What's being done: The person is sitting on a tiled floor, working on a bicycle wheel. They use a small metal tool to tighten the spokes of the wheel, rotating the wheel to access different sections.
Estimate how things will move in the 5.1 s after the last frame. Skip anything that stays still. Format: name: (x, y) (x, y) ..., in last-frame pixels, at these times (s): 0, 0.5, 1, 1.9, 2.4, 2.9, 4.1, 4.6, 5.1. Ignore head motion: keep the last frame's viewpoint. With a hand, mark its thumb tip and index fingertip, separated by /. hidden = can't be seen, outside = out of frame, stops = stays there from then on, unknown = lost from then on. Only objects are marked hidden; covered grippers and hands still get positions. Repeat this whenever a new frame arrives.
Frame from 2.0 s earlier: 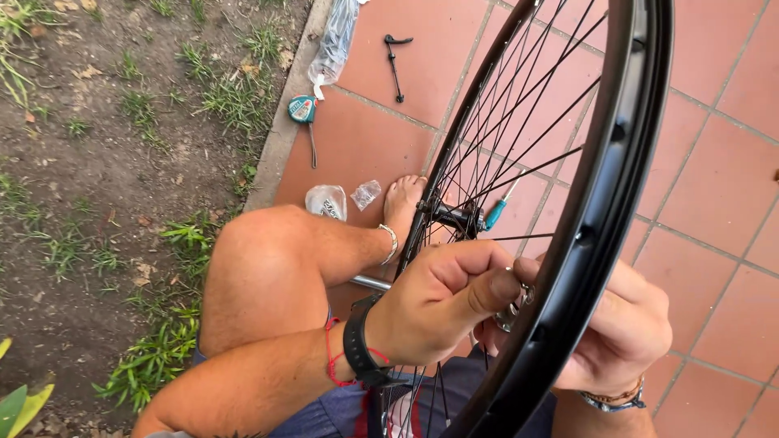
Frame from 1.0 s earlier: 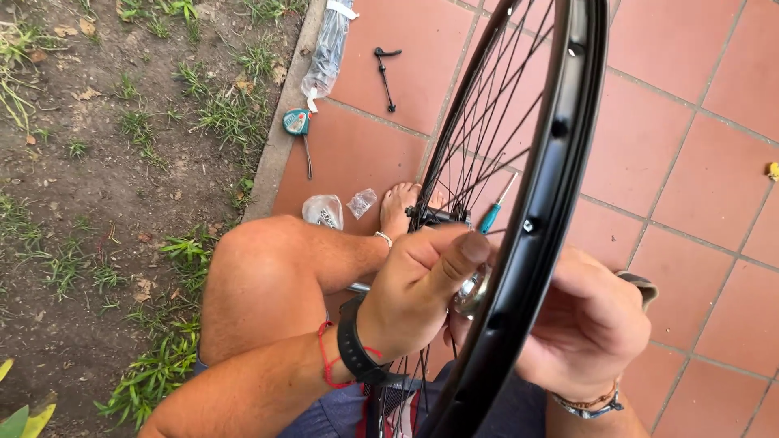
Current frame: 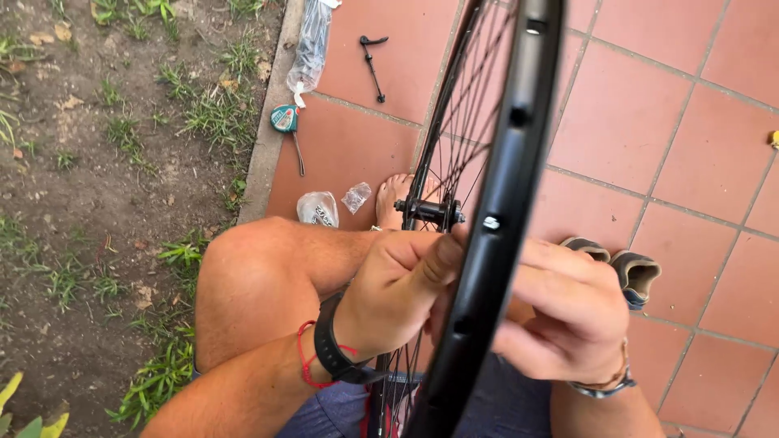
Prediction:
black bicycle wheel: (469, 214) (492, 211) (511, 208) (491, 259) (465, 246) (502, 271) (536, 277) (526, 260) (512, 255)
round silver spoke wrench: (499, 282) (515, 263) (533, 242) (554, 238) (527, 221) (531, 228) hidden hidden (468, 243)
left hand: (453, 245)/(450, 298) (484, 295)/(511, 283) (506, 298)/(522, 271) (480, 253)/(463, 251) (432, 216)/(438, 182) (533, 303)/(492, 221) (530, 390)/(525, 362) (515, 365)/(516, 341) (477, 276)/(491, 273)
right hand: (491, 334)/(481, 275) (525, 307)/(549, 272) (520, 275)/(555, 246) (525, 284)/(569, 203) (510, 256)/(535, 192) (519, 269)/(544, 217) (571, 372)/(553, 341) (551, 326)/(536, 306) (517, 293)/(508, 242)

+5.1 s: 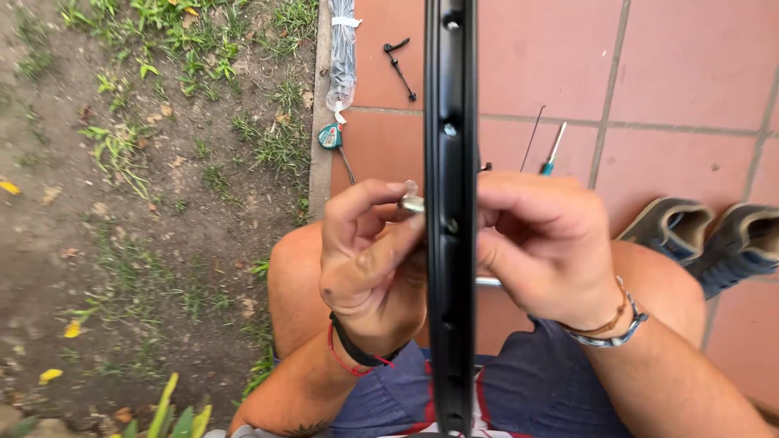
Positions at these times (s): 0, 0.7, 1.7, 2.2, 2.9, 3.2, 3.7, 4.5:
black bicycle wheel: (452, 207) (439, 208) (431, 209) (432, 208) (436, 210) (442, 215) (501, 196) (526, 195)
round silver spoke wrench: (411, 203) (466, 214) (450, 213) (448, 215) (458, 218) (457, 235) (484, 218) (491, 221)
left hand: (429, 232)/(425, 225) (436, 252)/(396, 183) (400, 216)/(405, 189) (356, 232)/(393, 207) (371, 285)/(337, 200) (354, 272)/(355, 229) (466, 326)/(434, 222) (491, 337)/(495, 258)
right hand: (460, 241)/(455, 197) (473, 200)/(466, 188) (468, 226)/(460, 204) (449, 228)/(449, 187) (484, 228)/(439, 194) (468, 269)/(444, 210) (471, 246)/(459, 210) (483, 242)/(491, 206)

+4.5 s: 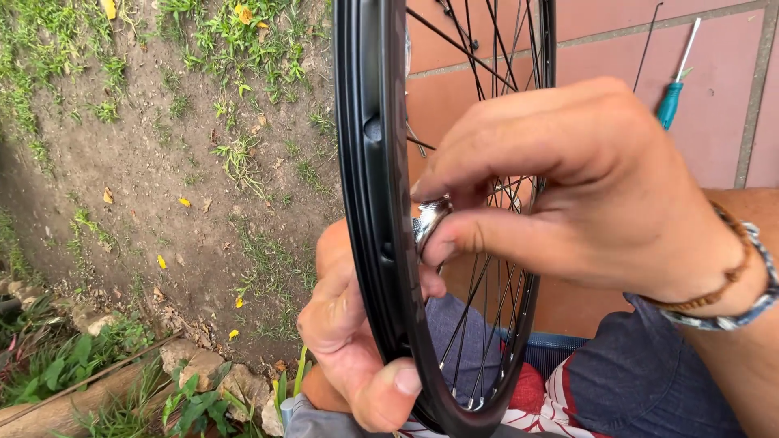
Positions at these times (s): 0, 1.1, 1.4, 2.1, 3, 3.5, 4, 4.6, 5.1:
black bicycle wheel: (441, 195) (449, 204) (449, 205) (418, 211) (407, 234) (401, 227) (402, 228) (357, 239) (403, 249)
round silver spoke wrench: (430, 224) (444, 243) (439, 241) (448, 217) (448, 217) (449, 218) hidden hidden hidden
left hand: (410, 372)/(353, 295) (418, 385)/(372, 304) (411, 378)/(379, 290) (392, 397)/(417, 328) (416, 389)/(363, 300) (409, 357)/(357, 270) (406, 347)/(364, 250) (384, 348)/(334, 267) (416, 367)/(374, 289)
right hand: (419, 252)/(429, 205) (438, 214)/(425, 204) (430, 232)/(416, 204) (446, 270)/(454, 193) (449, 223)/(466, 216) (442, 249)/(452, 206) (430, 264)/(463, 182) (467, 249)/(468, 170) (437, 272)/(423, 205)

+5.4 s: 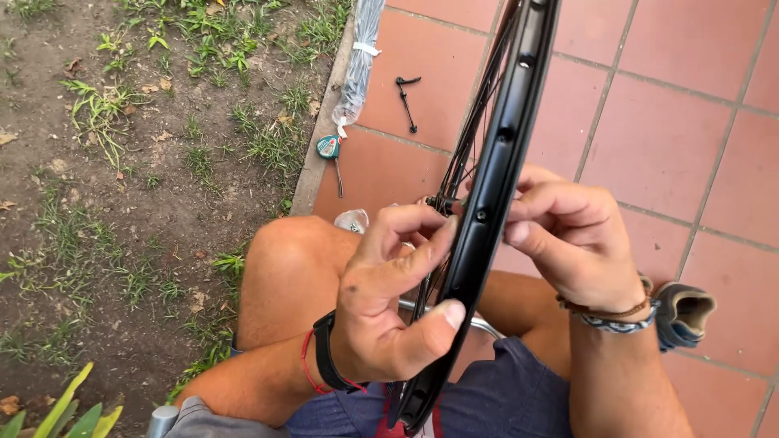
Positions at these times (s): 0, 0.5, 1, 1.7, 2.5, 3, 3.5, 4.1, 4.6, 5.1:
black bicycle wheel: (475, 209) (479, 217) (464, 217) (465, 234) (471, 217) (482, 232) (479, 225) (487, 199) (481, 191) (478, 189)
round silver spoke wrench: hidden (479, 232) (462, 209) (493, 218) (464, 229) (464, 228) (462, 219) (481, 240) (476, 234) (476, 236)
left hand: (453, 308)/(457, 226) (464, 332)/(478, 258) (445, 309)/(456, 232) (441, 299)/(440, 229) (448, 320)/(463, 245) (457, 325)/(463, 248) (453, 316)/(458, 240) (463, 337)/(472, 262) (454, 333)/(463, 265) (451, 327)/(461, 259)
right hand: (512, 231)/(505, 220) (481, 260)/(474, 233) (503, 235)/(501, 228) (491, 241)/(492, 199) (488, 266)/(487, 215) (487, 250)/(471, 224) (514, 248)/(501, 227) (483, 273)/(476, 246) (498, 258)/(503, 253) (493, 283)/(478, 211)

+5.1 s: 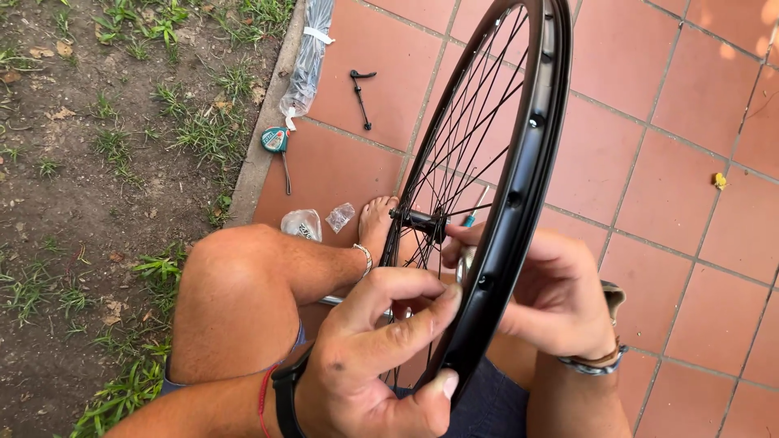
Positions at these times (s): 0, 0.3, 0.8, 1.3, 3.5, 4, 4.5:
black bicycle wheel: (475, 221) (469, 217) (487, 218) (474, 238) (403, 314) (400, 251) (441, 232)
round silver spoke wrench: (465, 265) (458, 269) (472, 286) hidden hidden (467, 201) (492, 211)
left hand: (447, 370)/(458, 297) (444, 371)/(458, 306) (471, 383)/(472, 323) (442, 361)/(444, 282) (392, 276)/(408, 245) (392, 298)/(395, 195) (414, 337)/(421, 225)
right hand: (486, 318)/(466, 238) (510, 274)/(489, 266) (460, 309)/(450, 286) (492, 300)/(498, 292) unknown

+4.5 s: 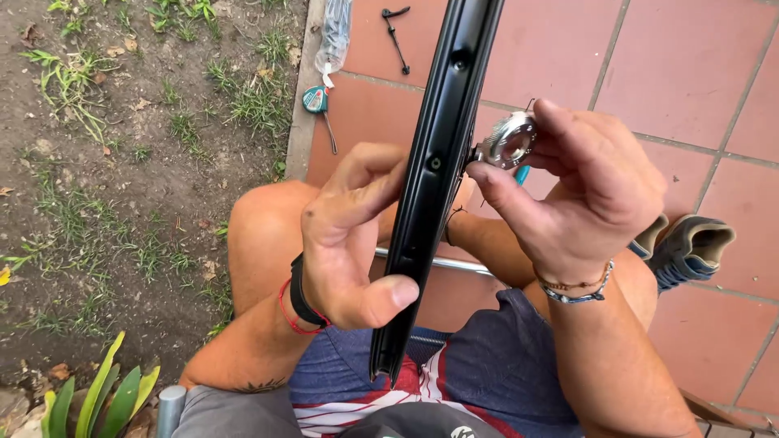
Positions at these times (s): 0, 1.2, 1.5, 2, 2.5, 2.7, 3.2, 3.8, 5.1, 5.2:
black bicycle wheel: (435, 170) (428, 180) (439, 181) (466, 185) (489, 169) (480, 153) (479, 131) (507, 141) (499, 115) (494, 117)
round silver spoke wrench: (510, 140) (459, 160) (467, 156) (459, 165) hidden hidden hidden (492, 212) (465, 192) (463, 199)
left hand: (408, 288)/(413, 164) (399, 284)/(396, 157) (407, 292)/(403, 166) (411, 291)/(412, 175) (456, 347)/(460, 215) (448, 332)/(454, 211) (445, 288)/(480, 249) (462, 336)/(480, 236) (491, 317)/(453, 212) (498, 311)/(454, 224)
right hand: (473, 158)/(544, 105) (466, 168)/(473, 134) (451, 182)/(482, 126) (455, 195)/(525, 109) (508, 248)/(514, 207) (503, 238)/(509, 195) (536, 212)/(474, 220) (534, 179)/(514, 212) (489, 208)/(500, 221) (490, 215)/(495, 227)

